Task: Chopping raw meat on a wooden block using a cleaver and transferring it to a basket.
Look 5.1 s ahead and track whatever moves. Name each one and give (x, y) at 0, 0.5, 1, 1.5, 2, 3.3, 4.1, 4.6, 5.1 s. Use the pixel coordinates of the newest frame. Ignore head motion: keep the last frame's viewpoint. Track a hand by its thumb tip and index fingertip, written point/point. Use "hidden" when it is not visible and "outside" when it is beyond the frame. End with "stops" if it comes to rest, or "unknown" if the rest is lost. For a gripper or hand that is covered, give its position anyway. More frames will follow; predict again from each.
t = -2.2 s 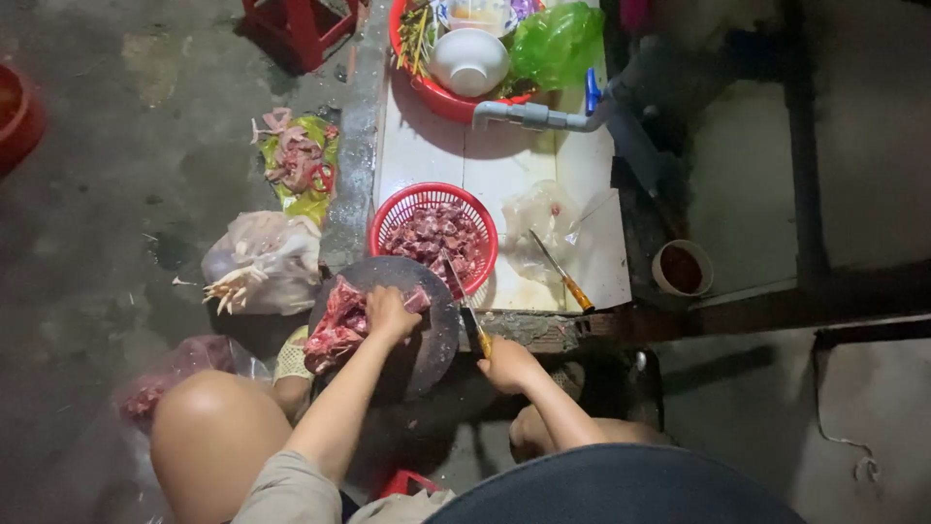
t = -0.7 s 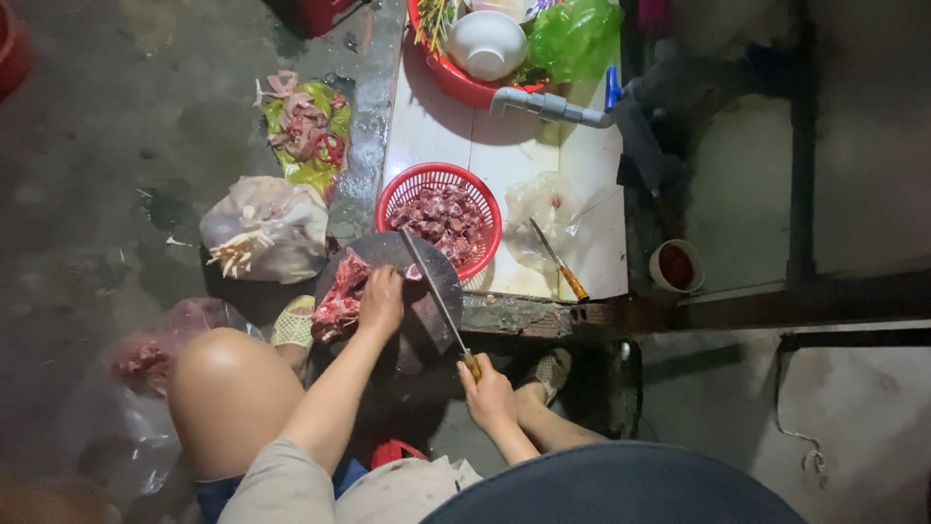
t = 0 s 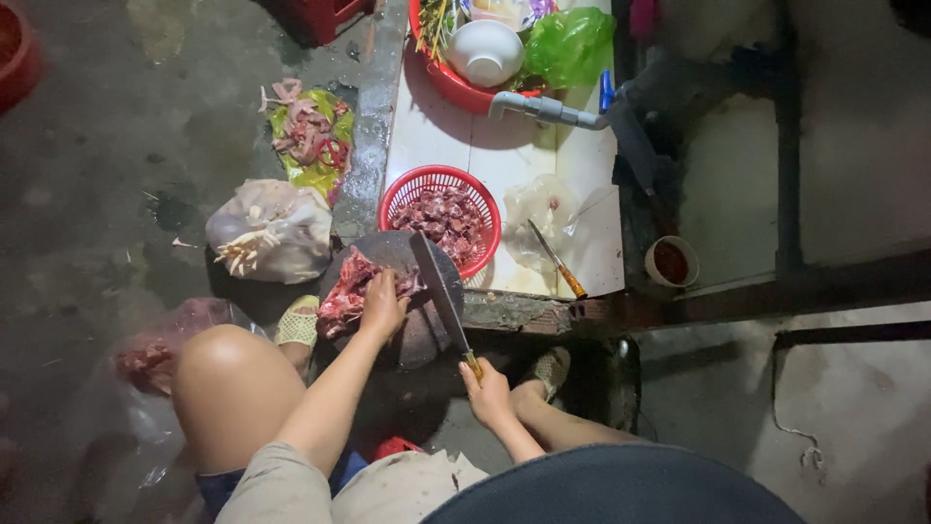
cleaver with wooden handle: (442, 298) (458, 300) (437, 296) (732, 182) (432, 306) (421, 290) (426, 284) (678, 298) (428, 310)
left hand: (406, 300)/(397, 276) (407, 298)/(403, 282) (400, 306)/(400, 294) (399, 311)/(402, 294) (406, 302)/(398, 297) (402, 309)/(396, 296) (402, 303)/(398, 283) (403, 309)/(402, 283) (408, 299)/(401, 292)
right hand: (463, 365)/(471, 374) (476, 366)/(487, 382) (458, 360)/(471, 366) (545, 261)/(509, 290) (451, 361)/(467, 369) (461, 336)/(480, 341) (449, 344)/(464, 357) (506, 333)/(471, 327) (449, 365)/(464, 381)

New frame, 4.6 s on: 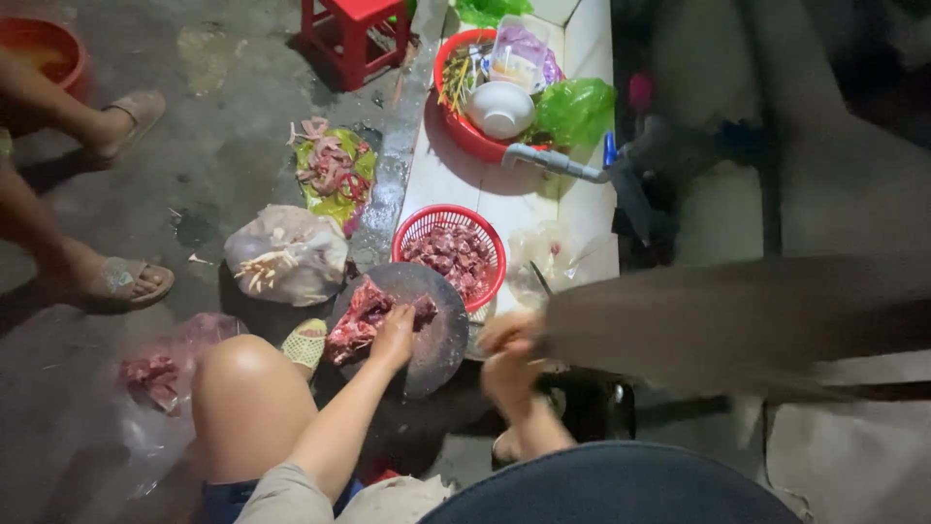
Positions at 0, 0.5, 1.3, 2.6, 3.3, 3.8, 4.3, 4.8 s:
cleaver with wooden handle: (684, 327) (437, 338) (460, 270) (428, 319) (481, 300) (521, 316) (466, 300) (468, 305)
large bony chunk of raw meat: (362, 320) (360, 321) (359, 322) (360, 321) (360, 322) (371, 316) (393, 312) (410, 309)
left hand: (412, 335)/(413, 309) (417, 326)/(411, 319) (413, 329)/(412, 306) (418, 334)/(411, 318) (425, 312)/(418, 298) (383, 318)/(345, 305) (405, 315)/(405, 306) (406, 323)/(386, 301)
right hand: (526, 352)/(489, 347) (454, 393)/(468, 410) (477, 332)/(482, 349) (455, 370)/(472, 379) (494, 349)/(500, 367) (523, 365)/(524, 399) (483, 353)/(493, 383) (488, 359)/(497, 386)

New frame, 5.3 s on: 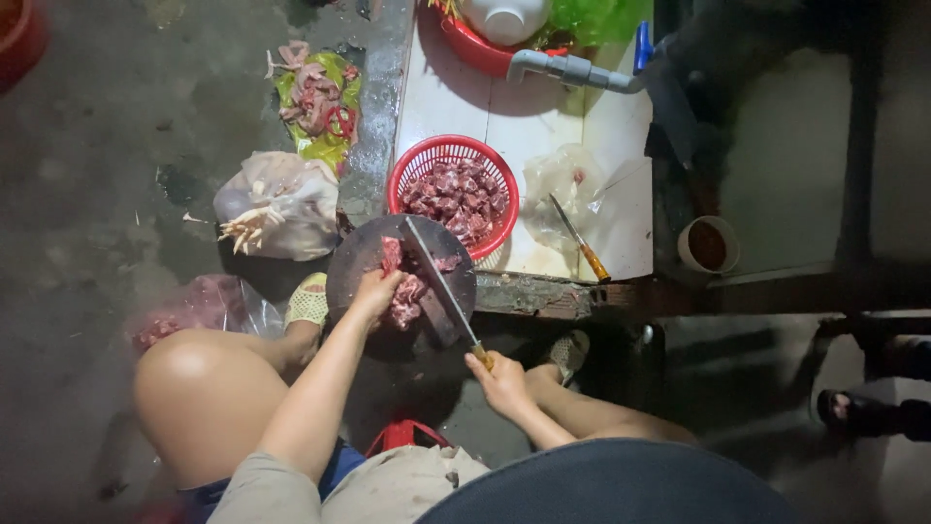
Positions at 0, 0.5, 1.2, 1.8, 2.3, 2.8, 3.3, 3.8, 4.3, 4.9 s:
cleaver with wooden handle: (445, 288) (482, 266) (439, 283) (728, 339) (437, 268) (463, 210) (425, 268) (440, 268) (427, 282) (699, 231)
large bony chunk of raw meat: (406, 284) (400, 283) (403, 295) (410, 280) (398, 280) (404, 268) (390, 264) stops
left hand: (406, 274)/(404, 280) (389, 281)/(388, 289) (406, 291)/(398, 296) (408, 290)/(397, 290) (404, 292)/(391, 292) (410, 262)/(397, 271) (422, 295)/(407, 275) (395, 284)/(378, 279) (399, 282)/(379, 271) (397, 287)/(373, 278)
right hand: (469, 355)/(482, 371) (494, 326)/(501, 341) (475, 332)/(491, 335) (553, 348)/(513, 321) (461, 321)/(478, 335) (481, 277)/(487, 296) (455, 328)/(468, 335) (463, 329)/(474, 340) (452, 347)/(461, 359) (513, 300)/(489, 303)

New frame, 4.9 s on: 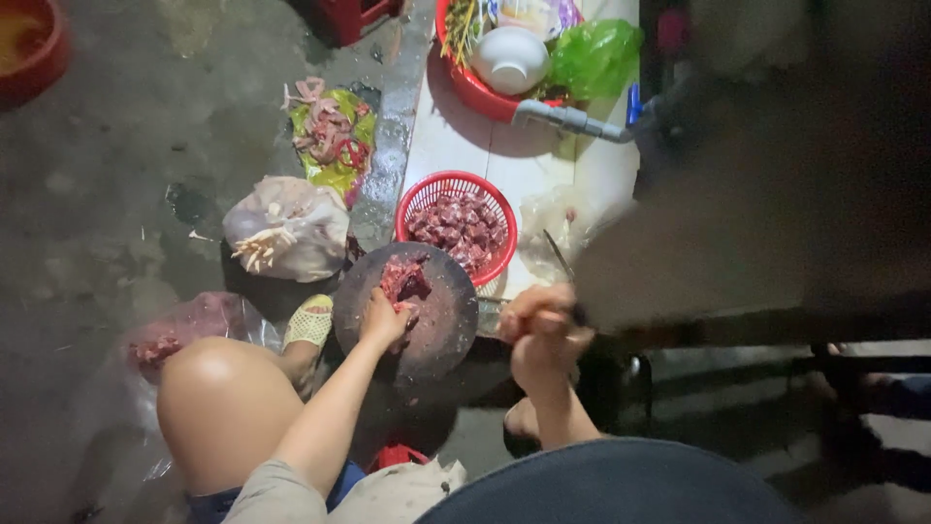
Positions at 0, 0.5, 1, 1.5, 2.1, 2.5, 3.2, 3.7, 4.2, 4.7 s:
cleaver with wooden handle: (713, 247) (433, 298) (489, 225) (499, 263) (482, 289) (452, 292) (452, 315) stops
large bony chunk of raw meat: (403, 284) (392, 284) (395, 285) (418, 287) (405, 276) (402, 281) (411, 278) (412, 274) (383, 281) (383, 281)
small scrap of raw meat: hidden hidden hidden hidden hidden hidden (476, 207) (482, 199) (492, 237) (476, 266)
left hand: (407, 307)/(383, 297) (406, 301)/(383, 295) (408, 306)/(385, 297) (404, 307)/(403, 295) (398, 293)/(394, 288) (390, 277)/(389, 257) (406, 283)/(401, 262) (407, 281)/(401, 260) (485, 261)/(487, 230) (473, 274)/(481, 269)
right hand: (541, 309)/(513, 315) (455, 355)/(472, 366) (501, 286)/(507, 304) (510, 329)/(512, 347) (491, 349)/(500, 369) (459, 352)/(483, 355) (475, 198)/(483, 197) (480, 189)/(483, 186) (503, 226)/(495, 226) (564, 223)/(552, 226)

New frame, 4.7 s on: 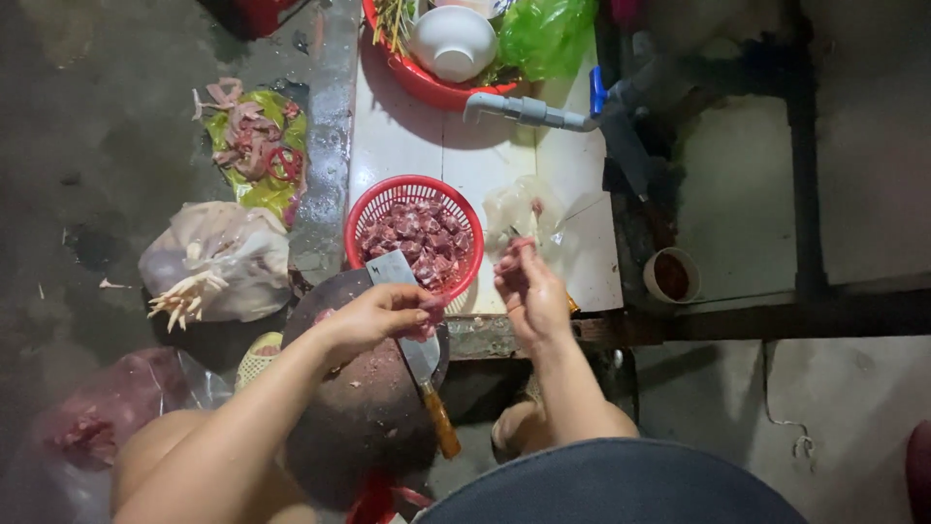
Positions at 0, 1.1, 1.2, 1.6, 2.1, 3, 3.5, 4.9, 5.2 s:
cleaver with wooden handle: (415, 342) (415, 342) (415, 342) (415, 342) (415, 342) (415, 342) (415, 342) (448, 298) (427, 332)
large bony chunk of raw meat: (326, 319) (326, 319) (326, 319) (326, 319) (326, 319) (326, 319) (326, 319) (378, 324) (369, 320)
small scrap of raw meat: (433, 306) (501, 276) (497, 286) (493, 287) (489, 273) (455, 289) hidden hidden hidden
left hand: (431, 316)/(440, 307) (416, 215)/(455, 225) (412, 214)/(448, 232) (428, 236)/(437, 218) (447, 224)/(454, 209) (457, 271)/(461, 274) (394, 259)/(394, 251) (370, 330)/(360, 328) (362, 319)/(351, 327)
right hand: (528, 244)/(515, 248) (507, 255)/(502, 276) (500, 263)/(500, 288) (487, 260)/(503, 271) (498, 250)/(503, 265) (469, 279)/(468, 278) (475, 267)/(470, 249) (451, 401)/(453, 406) (435, 413)/(444, 413)

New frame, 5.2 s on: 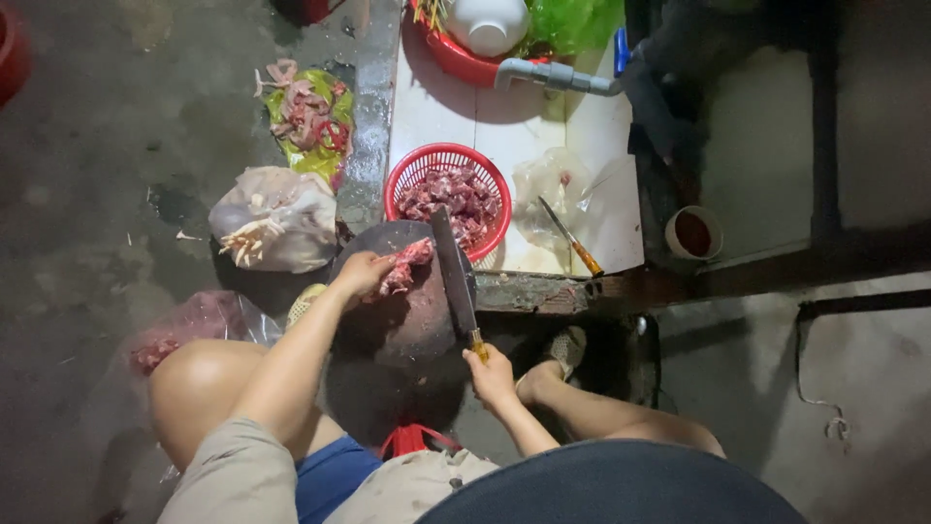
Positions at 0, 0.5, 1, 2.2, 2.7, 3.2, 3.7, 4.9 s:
cleaver with wooden handle: (457, 282) (447, 269) (440, 279) (437, 274) (870, 40) (434, 273) (440, 254) hidden
large bony chunk of raw meat: (404, 266) (405, 260) (387, 277) (398, 256) (405, 258) (400, 254) (404, 270) (408, 264)
left hand: (398, 264)/(388, 273) (392, 295)/(393, 267) (393, 322)/(341, 356) (395, 289)/(385, 259) (391, 289)/(382, 258) (399, 281)/(380, 250) (398, 301)/(377, 269) (404, 293)/(383, 262)
right hand: (462, 353)/(469, 356) (461, 344)/(465, 351) (457, 346)/(468, 354) (457, 339)/(471, 345) (643, 203)/(608, 220) (452, 334)/(471, 345) (464, 314)/(480, 327) outside

